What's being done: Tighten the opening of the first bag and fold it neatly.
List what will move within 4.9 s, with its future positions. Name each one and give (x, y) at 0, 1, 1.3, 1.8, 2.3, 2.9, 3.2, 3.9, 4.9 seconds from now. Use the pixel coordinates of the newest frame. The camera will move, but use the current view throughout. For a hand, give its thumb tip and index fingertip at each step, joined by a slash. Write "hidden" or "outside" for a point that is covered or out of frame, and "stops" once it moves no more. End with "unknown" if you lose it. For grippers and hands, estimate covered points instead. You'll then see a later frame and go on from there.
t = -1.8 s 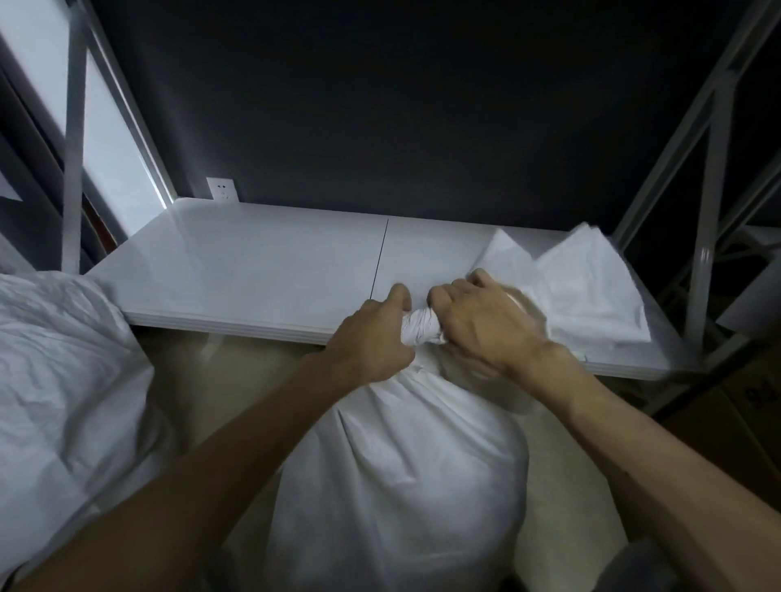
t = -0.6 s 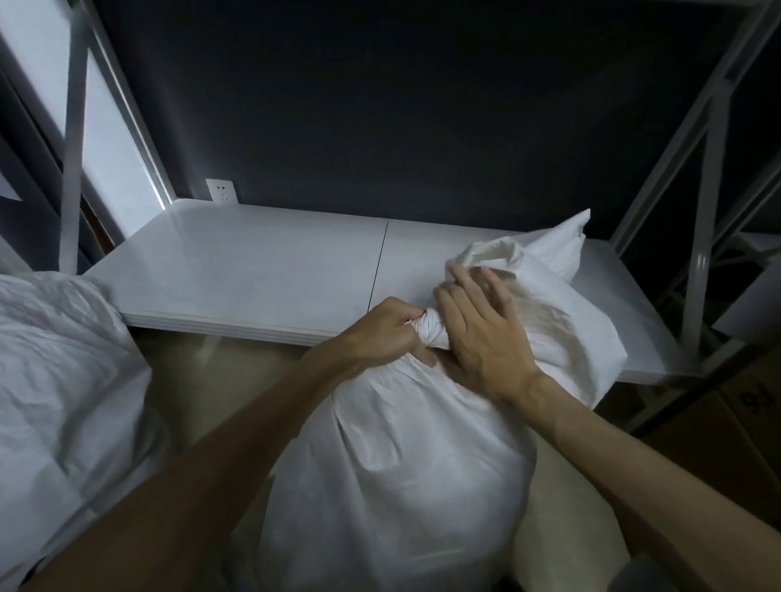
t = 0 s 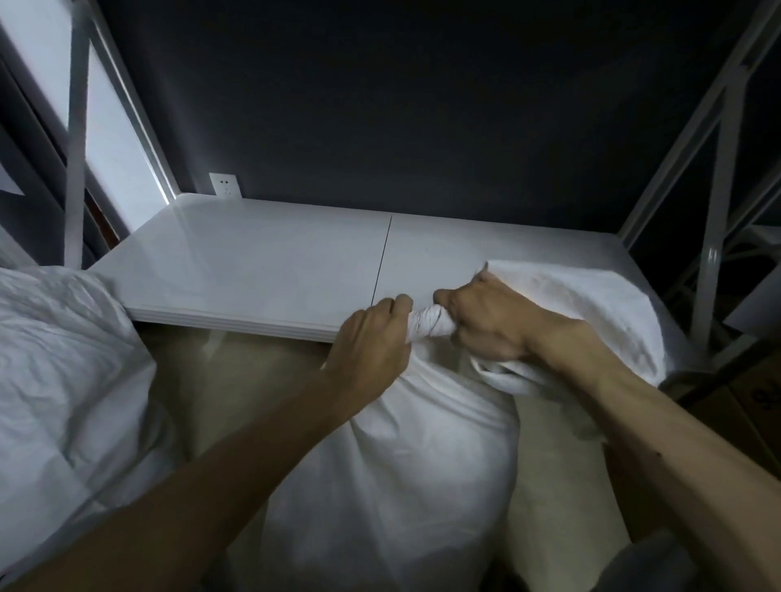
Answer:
white woven sack: (409, 439) (401, 449) (402, 446) (400, 440) (401, 449) (408, 448) (413, 453) (413, 449) (407, 456)
left hand: (396, 345)/(400, 319) (441, 346)/(441, 322) (446, 346)/(440, 335) (430, 336)/(421, 344) (436, 359)/(423, 327) (449, 365)/(434, 327) (451, 357)/(446, 335) (454, 338)/(436, 342) (445, 345)/(408, 343)
right hand: (452, 322)/(454, 326) (457, 365)/(446, 342) (460, 361)/(455, 306) (458, 341)/(456, 300) (450, 311)/(465, 318) (451, 362)/(465, 365) (458, 365)/(464, 368) (464, 328)/(465, 307) (456, 319)/(458, 316)

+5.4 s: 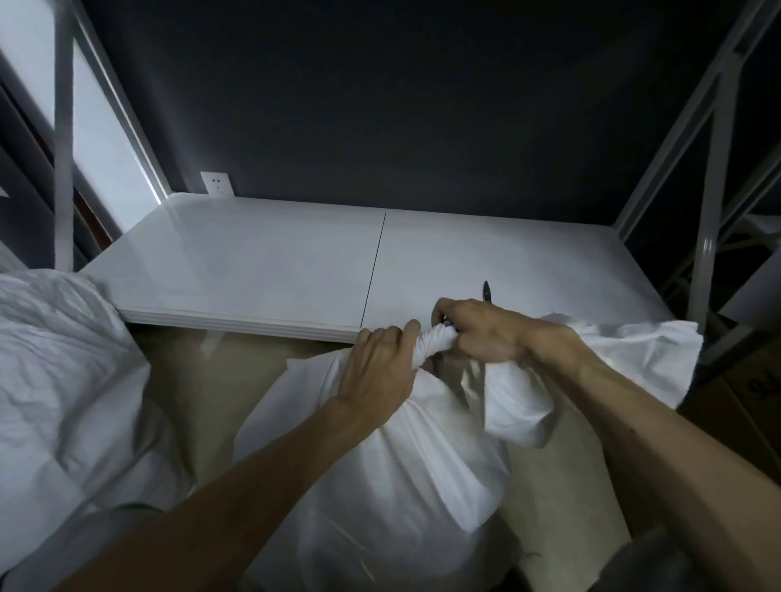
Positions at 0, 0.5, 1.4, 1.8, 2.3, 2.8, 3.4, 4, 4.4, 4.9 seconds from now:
white woven sack: (403, 454) (401, 457) (403, 456) (405, 456) (402, 457) (402, 459) (361, 470) (368, 481) (371, 477) (388, 467)
left hand: (406, 371)/(409, 337) (444, 355)/(431, 324) (452, 358)/(433, 360) (445, 359)/(434, 344) (400, 368)/(397, 359) (385, 363)/(402, 356) (352, 395)/(376, 369) (421, 381)/(421, 368) (429, 362)/(435, 353) (445, 354)/(449, 359)
right hand: (452, 346)/(438, 330) (460, 371)/(436, 337) (466, 332)/(465, 300) (456, 318)/(458, 318) (453, 341)/(458, 340) (454, 390)/(460, 384) (419, 402)/(430, 387) (429, 403)/(439, 397) (456, 367)/(462, 350) (451, 343)/(459, 307)

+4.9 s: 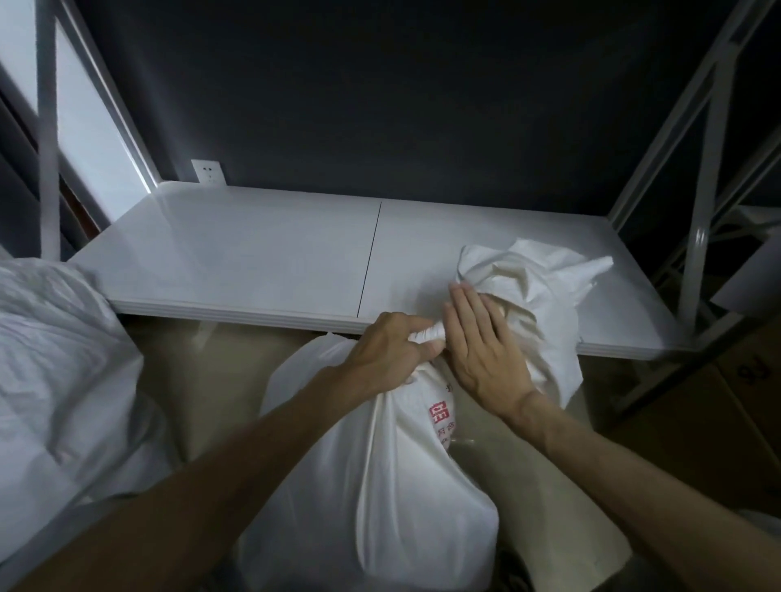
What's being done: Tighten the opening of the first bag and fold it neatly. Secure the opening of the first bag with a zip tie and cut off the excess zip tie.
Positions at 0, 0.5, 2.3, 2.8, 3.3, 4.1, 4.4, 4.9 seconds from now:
white woven sack: (388, 454) (388, 463) (461, 415) (458, 414) (423, 426) (369, 447) stops
white zip tie: (552, 313) (552, 313) (556, 308) (557, 308) (530, 289) (409, 292) (390, 293) (408, 295)
left hand: (445, 341)/(449, 347) (445, 369)/(438, 329) (516, 343)/(504, 332) (510, 342)/(500, 331) (485, 350)/(476, 333) (418, 356)/(415, 341) (417, 353)/(404, 314) (419, 357)/(415, 325)
right hand: (450, 331)/(458, 295) (451, 349)/(441, 321) (560, 330)/(568, 339) (556, 338)/(558, 339) (531, 292)/(523, 286) (432, 323)/(417, 316) (417, 326)/(405, 329) (410, 327)/(406, 341)

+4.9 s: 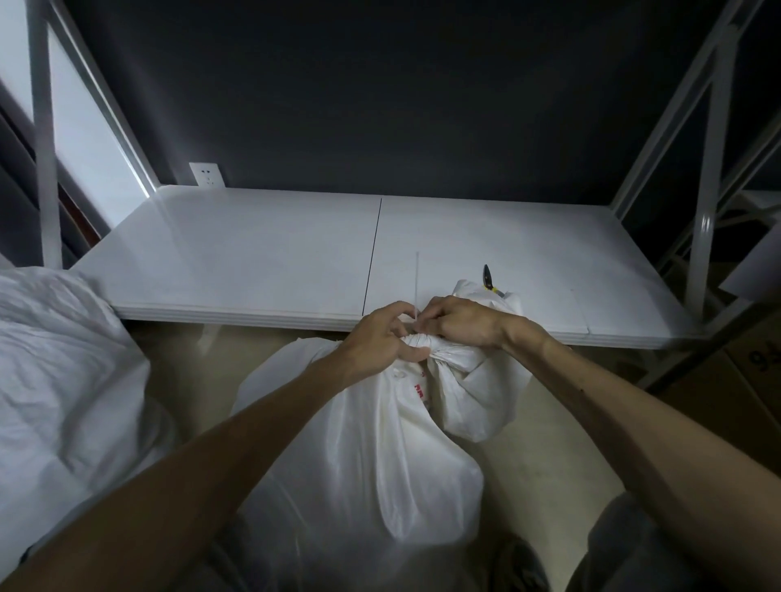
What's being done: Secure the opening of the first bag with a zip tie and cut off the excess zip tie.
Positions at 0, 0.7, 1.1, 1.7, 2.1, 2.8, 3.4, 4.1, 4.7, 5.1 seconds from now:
white woven sack: (381, 449) (381, 446) (378, 443) (375, 441) (377, 439) (375, 434) stops
white zip tie: (416, 290) (408, 308) (403, 307) (400, 308) (395, 302) (401, 304) (395, 305) (399, 302) stops
left hand: (428, 353)/(422, 321) (427, 354)/(412, 338) (420, 343)/(405, 329) (415, 343)/(402, 328) (417, 333)/(403, 324) (400, 300)/(401, 306) (401, 305)/(400, 313) (394, 304)/(397, 315) (399, 305)/(398, 319) (399, 306)/(397, 324)
right hand: (417, 323)/(414, 338) (414, 320)/(419, 335) (430, 336)/(432, 314) (431, 354)/(415, 355) (425, 346)/(410, 348) (409, 313)/(412, 316) (404, 306)/(405, 313) (410, 307)/(404, 307) stops

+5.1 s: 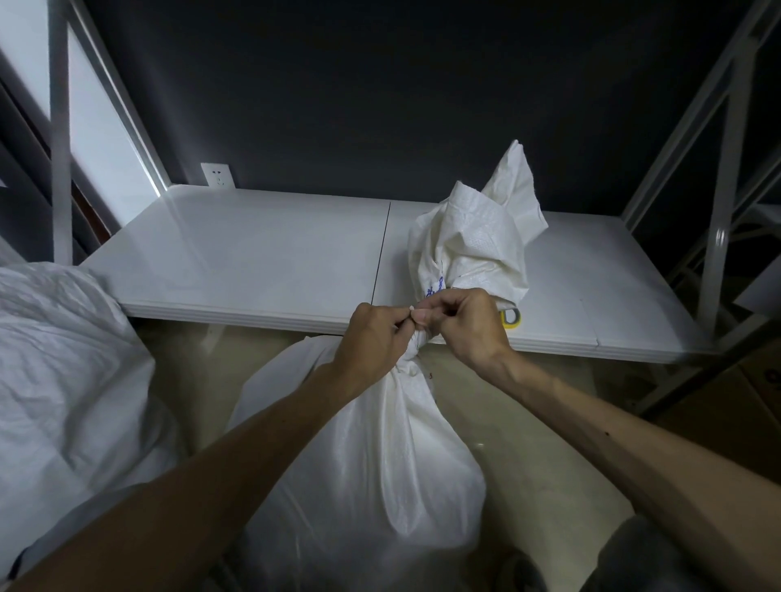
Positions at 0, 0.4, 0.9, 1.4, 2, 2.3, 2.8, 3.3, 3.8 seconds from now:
left hand: (407, 312)/(404, 330) (408, 313)/(409, 324) (414, 312)/(413, 323) (414, 314)/(414, 323) (414, 314)/(408, 329) (414, 316)/(411, 329) (416, 312)/(414, 328) (411, 315)/(411, 310) (410, 315)/(413, 311)
right hand: (417, 314)/(416, 313) (417, 317)/(426, 310) (417, 321)/(428, 313) (417, 322)/(426, 314) (420, 324)/(428, 315) (424, 325)/(429, 315) (426, 318)/(426, 316) (428, 319)/(425, 312) (435, 321)/(424, 317)

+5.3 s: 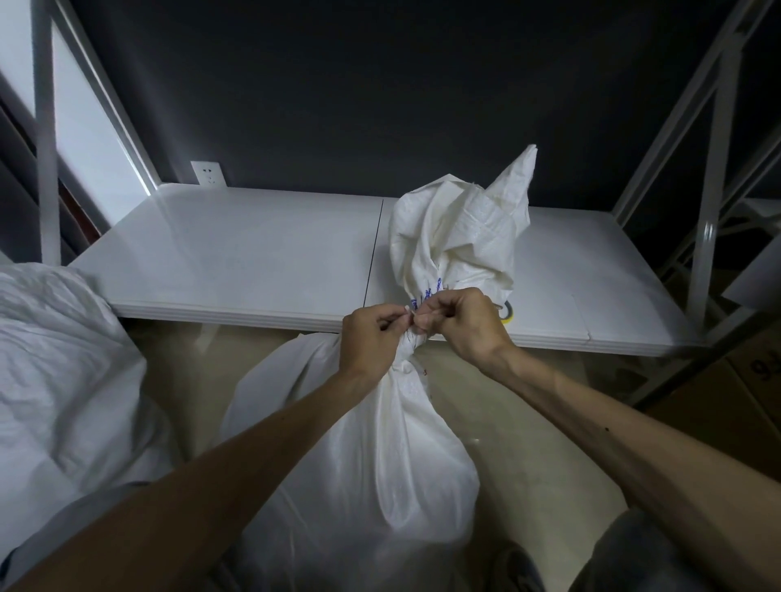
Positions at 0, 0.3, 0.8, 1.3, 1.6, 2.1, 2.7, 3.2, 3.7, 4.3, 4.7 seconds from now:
left hand: (402, 320)/(405, 311) (403, 317)/(406, 309) (405, 318)/(409, 309) (407, 319)/(411, 311) (410, 318)/(417, 320) (409, 320)/(412, 318) (405, 318)/(415, 316) (407, 301)/(410, 313) (404, 299)/(406, 312) (407, 300)/(408, 314) (400, 296)/(402, 311)
right hand: (420, 322)/(417, 324) (421, 318)/(420, 319) (435, 325)/(421, 331) (436, 329)/(419, 332) (436, 330)/(419, 333) (431, 325)/(427, 319) (421, 316)/(428, 308) (421, 318)/(431, 312) (416, 312)/(412, 315) (419, 312)/(415, 319) (423, 323)/(434, 332)

